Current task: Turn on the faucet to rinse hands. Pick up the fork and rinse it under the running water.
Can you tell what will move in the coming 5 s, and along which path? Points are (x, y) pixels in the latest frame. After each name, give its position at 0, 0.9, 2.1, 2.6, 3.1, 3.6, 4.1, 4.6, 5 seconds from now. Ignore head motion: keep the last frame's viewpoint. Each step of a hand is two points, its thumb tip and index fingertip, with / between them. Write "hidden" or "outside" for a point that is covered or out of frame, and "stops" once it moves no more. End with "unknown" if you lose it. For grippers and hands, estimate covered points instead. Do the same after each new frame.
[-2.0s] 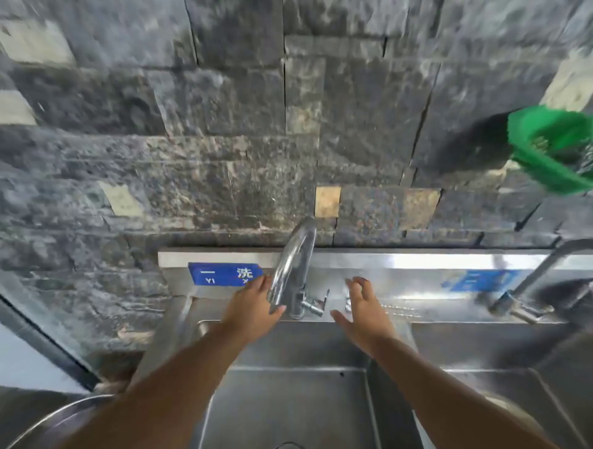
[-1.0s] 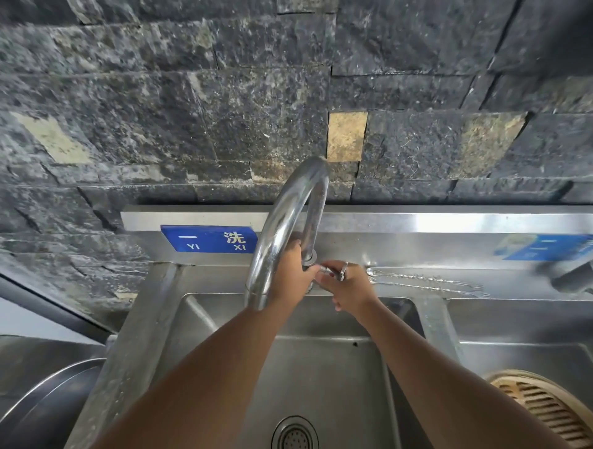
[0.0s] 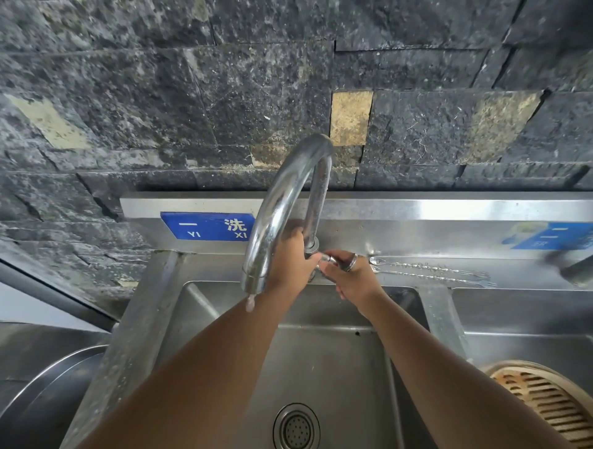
long twisted metal fork: (431, 277) (431, 277) (431, 277) (431, 277) (427, 276) (432, 281) (424, 305) (334, 420) outside
left hand: (319, 250)/(306, 237) (320, 251)/(307, 239) (346, 299)/(334, 286) (387, 316)/(374, 302) (380, 316)/(366, 270) (377, 326)/(366, 278) (375, 314)/(368, 301) (303, 350)/(311, 353) (252, 390)/(256, 400)
right hand: (321, 261)/(318, 255) (321, 263)/(319, 257) (381, 324)/(391, 309) (439, 322)/(435, 311) (427, 283)/(417, 274) (431, 282)/(417, 271) (427, 301)/(417, 291) (329, 394)/(320, 375) (257, 435)/(255, 437)

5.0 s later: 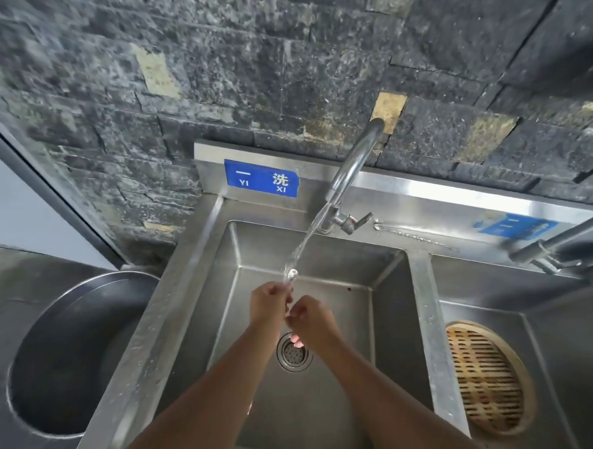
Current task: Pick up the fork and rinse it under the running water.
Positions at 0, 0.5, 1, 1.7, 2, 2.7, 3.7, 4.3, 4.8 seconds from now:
long twisted metal fork: (275, 324) (268, 323) (267, 317) (274, 305) (289, 278) (317, 237) (329, 229) (284, 280) (282, 307)
left hand: (290, 290)/(294, 295) (281, 306)/(285, 309) (277, 291)/(281, 298) (288, 269)/(293, 286) (292, 266)/(302, 276) (288, 263)/(292, 280) (288, 274)/(299, 264) (277, 281)/(288, 286) (282, 295)/(293, 301)
right hand: (292, 318)/(291, 317) (285, 293)/(283, 290) (277, 282)/(274, 279) (292, 266)/(283, 276) (309, 247)/(302, 259) (349, 199)/(335, 203) (379, 172)/(363, 178) (301, 241)/(298, 241) (291, 272)/(294, 280)

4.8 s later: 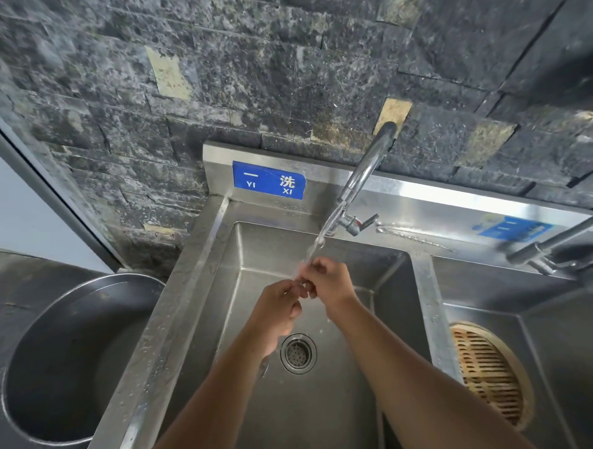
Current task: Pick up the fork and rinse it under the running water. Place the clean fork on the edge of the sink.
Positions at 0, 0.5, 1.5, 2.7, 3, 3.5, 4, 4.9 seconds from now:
long twisted metal fork: (290, 306) (288, 303) (284, 331) (452, 296) (444, 302) (441, 299) (442, 309) (442, 309)
left hand: (293, 293)/(305, 299) (289, 289)/(302, 294) (283, 324)/(296, 329) (455, 318)/(453, 317) (448, 320)/(442, 319) (443, 317)/(438, 315) (429, 283)/(423, 285) (396, 280)/(392, 240)
right hand: (301, 271)/(305, 279) (299, 259)/(308, 242) (300, 265)/(302, 271) (437, 255)/(444, 260) (434, 263)/(437, 276) (430, 262)/(434, 272) (445, 245)/(444, 250) (427, 242)/(421, 239)

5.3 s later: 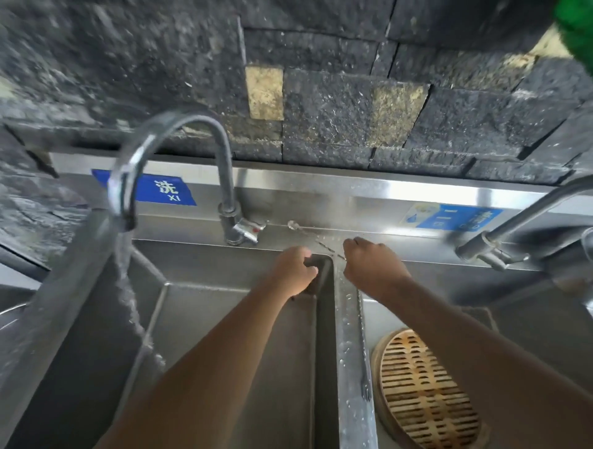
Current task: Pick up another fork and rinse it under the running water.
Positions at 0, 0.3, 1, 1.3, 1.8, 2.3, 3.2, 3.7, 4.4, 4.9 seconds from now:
long twisted metal fork: (350, 261) (267, 308) (132, 378) (121, 384) (117, 397) (118, 390) (112, 403) (113, 398) (123, 349) (129, 318)
left hand: (313, 266)/(307, 253) (258, 282)/(259, 287) (143, 343)/(153, 349) (140, 346)/(146, 354) (134, 347)/(139, 359) (135, 342)/(144, 351) (132, 354)/(129, 364) (134, 342)/(129, 355) (135, 293)/(137, 313) (128, 298)/(127, 323)
right hand: (355, 261)/(350, 252) (269, 308)/(277, 304) (152, 312)/(149, 296) (143, 322)/(141, 306) (133, 315)/(126, 311) (136, 305)/(129, 308) (139, 298)/(125, 310) (130, 309)/(120, 300) (156, 266)/(136, 282) (145, 224)/(143, 253)

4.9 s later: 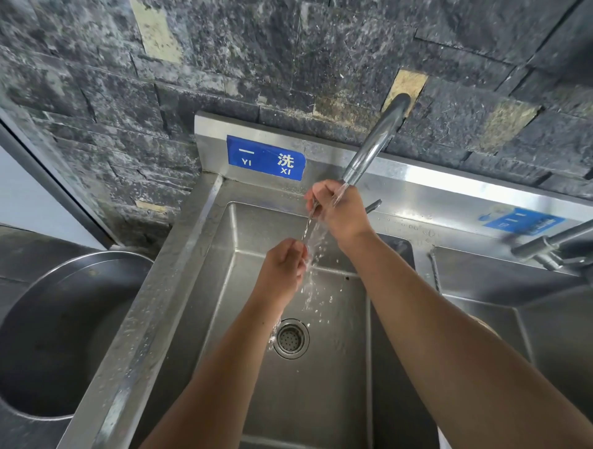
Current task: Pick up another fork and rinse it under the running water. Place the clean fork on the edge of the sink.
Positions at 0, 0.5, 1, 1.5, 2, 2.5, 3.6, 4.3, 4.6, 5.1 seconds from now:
long twisted metal fork: (297, 259) (310, 237) (305, 232) (300, 251) (284, 282) (279, 319) (423, 307) (428, 291) (427, 293) (424, 294)
left hand: (299, 243)/(305, 262) (301, 254)/(306, 271) (284, 264)/(289, 281) (292, 272)/(303, 275) (293, 266)/(302, 272) (286, 309)/(291, 319) (416, 328)/(422, 325) (428, 307)/(427, 307) (430, 308)/(427, 311) (427, 307)/(424, 310)
right hand: (317, 185)/(312, 209) (335, 169)/(326, 182) (340, 158)/(338, 153) (325, 174)/(315, 184) (300, 224)/(293, 219) (288, 255)/(282, 251) (447, 254)/(448, 251) (425, 247)/(424, 247) (419, 248)/(420, 247) (418, 248)/(417, 246)

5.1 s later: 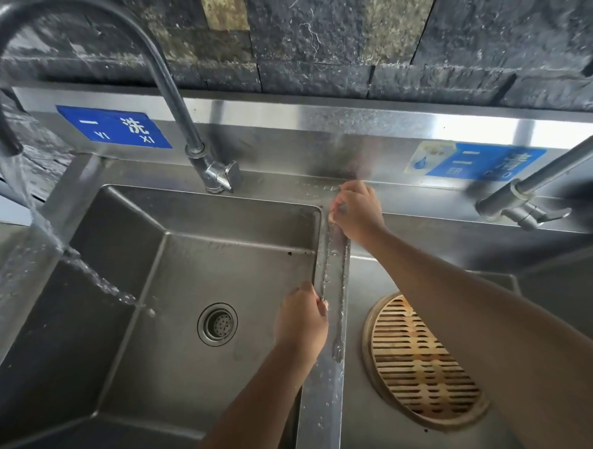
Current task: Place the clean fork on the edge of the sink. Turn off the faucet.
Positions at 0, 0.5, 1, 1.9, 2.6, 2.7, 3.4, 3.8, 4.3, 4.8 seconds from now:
long twisted metal fork: (325, 278) (324, 283) (289, 223) stops
left hand: (321, 295)/(317, 299) (322, 294)/(311, 307) (222, 239)/(230, 242) (210, 160)/(202, 145) (215, 166)/(201, 152) (215, 166)/(200, 151) (211, 162)/(199, 145) stops
right hand: (333, 217)/(330, 214) (339, 209)/(336, 207) (264, 198)/(269, 185) (226, 186)/(232, 173) (226, 181)/(236, 173) stops

